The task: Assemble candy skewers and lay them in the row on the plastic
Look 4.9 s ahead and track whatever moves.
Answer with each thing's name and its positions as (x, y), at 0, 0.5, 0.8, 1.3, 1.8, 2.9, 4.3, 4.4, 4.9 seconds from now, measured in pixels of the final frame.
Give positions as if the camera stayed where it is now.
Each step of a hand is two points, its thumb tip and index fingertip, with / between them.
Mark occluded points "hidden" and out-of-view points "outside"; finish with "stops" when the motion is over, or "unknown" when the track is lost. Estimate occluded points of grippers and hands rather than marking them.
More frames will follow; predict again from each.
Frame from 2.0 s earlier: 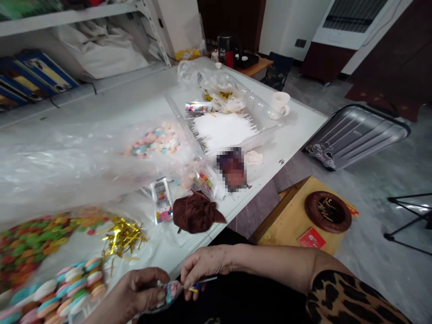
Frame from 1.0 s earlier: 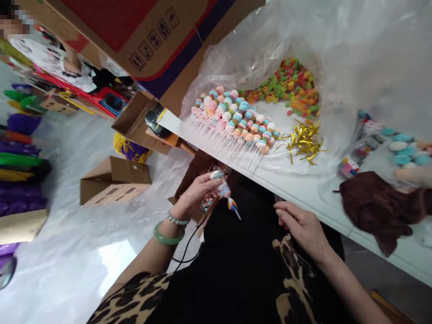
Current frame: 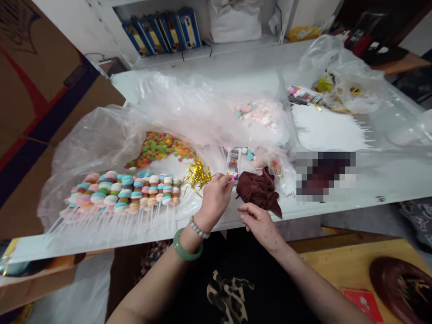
clear printed candy wrapper: (233, 164) (230, 166) (233, 167) (235, 203) (213, 219) (139, 214) (176, 188) (175, 188) (203, 189)
pastel candy skewer with blue stripes: (176, 190) (176, 190) (176, 190) (176, 190) (176, 190) (181, 193) (217, 194) (216, 194) (217, 180)
left hand: (231, 183)/(233, 184) (230, 162)/(225, 168) (230, 156)/(227, 161) (224, 195)/(230, 204) (213, 218)/(219, 215) (138, 211)/(137, 211) (178, 185)/(176, 190) (177, 186)/(178, 188) (213, 190)/(212, 190)
right hand: (242, 217)/(237, 214) (246, 215)/(241, 215) (249, 216)/(244, 216) (242, 205)/(243, 210) (218, 217)/(223, 223) (186, 205)/(188, 207) (235, 210)/(235, 213) (235, 211)/(234, 213) (233, 203)/(231, 202)

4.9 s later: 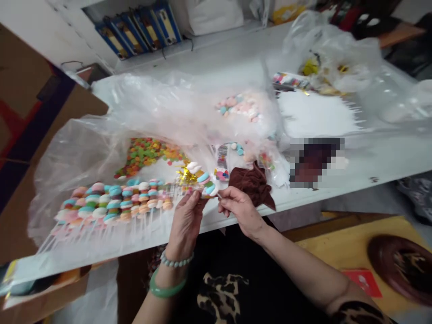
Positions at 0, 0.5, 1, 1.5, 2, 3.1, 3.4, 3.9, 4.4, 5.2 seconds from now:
clear printed candy wrapper: (189, 190) (214, 195) (187, 181) (180, 185) (183, 187) (189, 190) (192, 190) (195, 189) (195, 191) (201, 192)
pastel candy skewer with blue stripes: (203, 179) (221, 170) (218, 182) (210, 191) (208, 194) (202, 196) (204, 196) (204, 193) (206, 196) (209, 196)
left hand: (199, 191)/(199, 190) (215, 193)/(214, 196) (185, 185)/(186, 187) (180, 183)/(181, 188) (188, 190)/(191, 188) (192, 191)/(199, 195) (197, 194)/(202, 197) (198, 193)/(205, 194) (191, 186)/(192, 185) (199, 189)/(200, 191)
right hand: (220, 201)/(219, 201) (235, 196)/(235, 194) (236, 201)/(234, 203) (234, 203)/(228, 206) (231, 209)/(229, 211) (223, 218)/(225, 216) (224, 210)/(225, 212) (222, 207)/(221, 211) (224, 212)/(227, 212) (223, 209)/(226, 209)

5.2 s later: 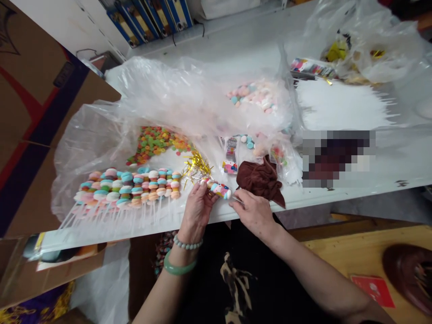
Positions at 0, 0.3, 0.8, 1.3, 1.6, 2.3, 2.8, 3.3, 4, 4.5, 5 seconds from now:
clear printed candy wrapper: (210, 184) (216, 186) (212, 182) (218, 184) (211, 183) (212, 185) (205, 183) (204, 183) (201, 185) stops
pastel candy skewer with blue stripes: (217, 188) (224, 189) (220, 188) (222, 187) (219, 188) (218, 189) (210, 186) (206, 184) (202, 187) stops
left hand: (208, 181)/(209, 183) (213, 183)/(213, 185) (211, 178)/(214, 180) (223, 186)/(221, 182) (213, 182)/(210, 181) (218, 185)/(220, 180) (208, 182)/(213, 181) (222, 192)/(219, 188) (217, 190)/(218, 196) (211, 186)/(214, 193) (214, 194)/(224, 191)
right hand: (231, 202)/(234, 203) (236, 195)/(238, 199) (238, 199)/(235, 205) (230, 197)/(239, 208) (229, 197)/(237, 206) (228, 202)/(234, 206) (230, 203)/(234, 209) (227, 203)/(224, 206) (227, 205)/(218, 204) (219, 208)/(218, 210) (214, 199)/(219, 206)

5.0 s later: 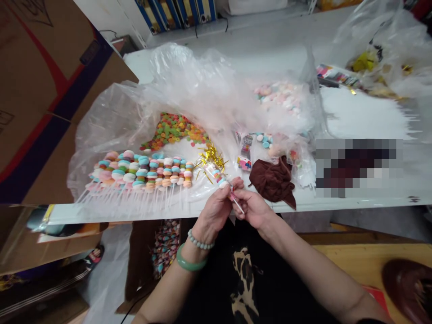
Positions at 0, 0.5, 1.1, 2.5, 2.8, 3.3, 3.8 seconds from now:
clear printed candy wrapper: (218, 177) (217, 184) (192, 193) (220, 174) (226, 172) (230, 198) hidden
pastel candy skewer with blue stripes: (219, 178) (218, 184) (193, 194) (220, 174) (226, 172) (230, 198) hidden
gold twist tie: hidden hidden hidden (215, 187) (221, 189) (217, 211) hidden
left hand: (232, 186)/(240, 185) (235, 180)/(240, 184) (208, 203)/(213, 215) (218, 188)/(217, 197) (225, 188)/(220, 200) (216, 208)/(214, 213) (196, 220)/(197, 228)
right hand: (230, 192)/(233, 199) (235, 198)/(232, 197) (211, 205)/(215, 189) (221, 191)/(219, 195) (227, 192)/(227, 197) (212, 218)/(206, 207) (212, 222)/(211, 228)

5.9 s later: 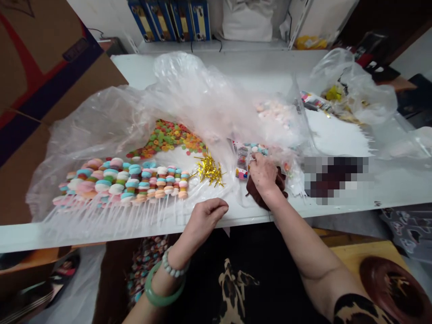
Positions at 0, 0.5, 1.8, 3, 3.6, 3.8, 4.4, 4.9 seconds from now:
clear printed candy wrapper: (242, 162) (220, 195) (226, 217) (239, 206) (137, 213) (139, 212) (172, 188) (197, 178)
pastel candy skewer with orange end: (184, 184) (184, 184) (184, 184) (184, 184) (184, 184) (183, 185) (206, 158) (199, 152)
left hand: (228, 208)/(228, 213) (219, 187)/(222, 186) (231, 208)/(225, 210) (247, 206)/(245, 206) (135, 210)/(134, 213) (134, 209)/(137, 212) (167, 181)/(170, 184) (205, 171)/(206, 176)
right hand: (255, 162)/(252, 158) (231, 197)/(230, 187) (231, 220)/(235, 227) (301, 226)/(292, 217) (198, 207)/(195, 208) (179, 210)/(187, 209) (211, 186)/(216, 189) (211, 172)/(214, 178)

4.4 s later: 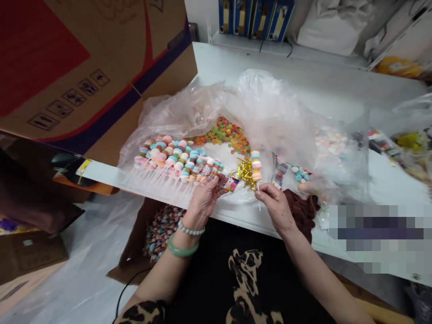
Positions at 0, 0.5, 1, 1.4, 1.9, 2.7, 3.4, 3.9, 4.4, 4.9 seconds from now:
clear printed candy wrapper: (221, 181) (245, 181) (221, 167) (232, 171) (239, 179) (227, 165) (232, 172) (227, 172) (223, 168) (231, 174)
pastel candy skewer with orange end: (256, 167) (252, 159) (260, 179) (258, 162) (247, 161) (250, 179) (245, 182) (241, 182) (238, 180) (236, 181)
left hand: (221, 175)/(220, 177) (257, 180)/(251, 182) (225, 162)/(225, 168) (234, 166)/(232, 170) (245, 175)/(245, 182) (229, 162)/(227, 167) (240, 171)/(241, 172) (238, 173)/(236, 175) (233, 171)/(232, 176) (240, 176)/(239, 182)
right hand: (256, 193)/(258, 197) (258, 181)/(258, 186) (279, 205)/(280, 211) (270, 190)/(270, 196) (256, 184)/(257, 188) (270, 202)/(269, 208) (262, 204)/(263, 208) (257, 199)/(258, 203) (258, 196)/(254, 198) (253, 200)/(250, 203)

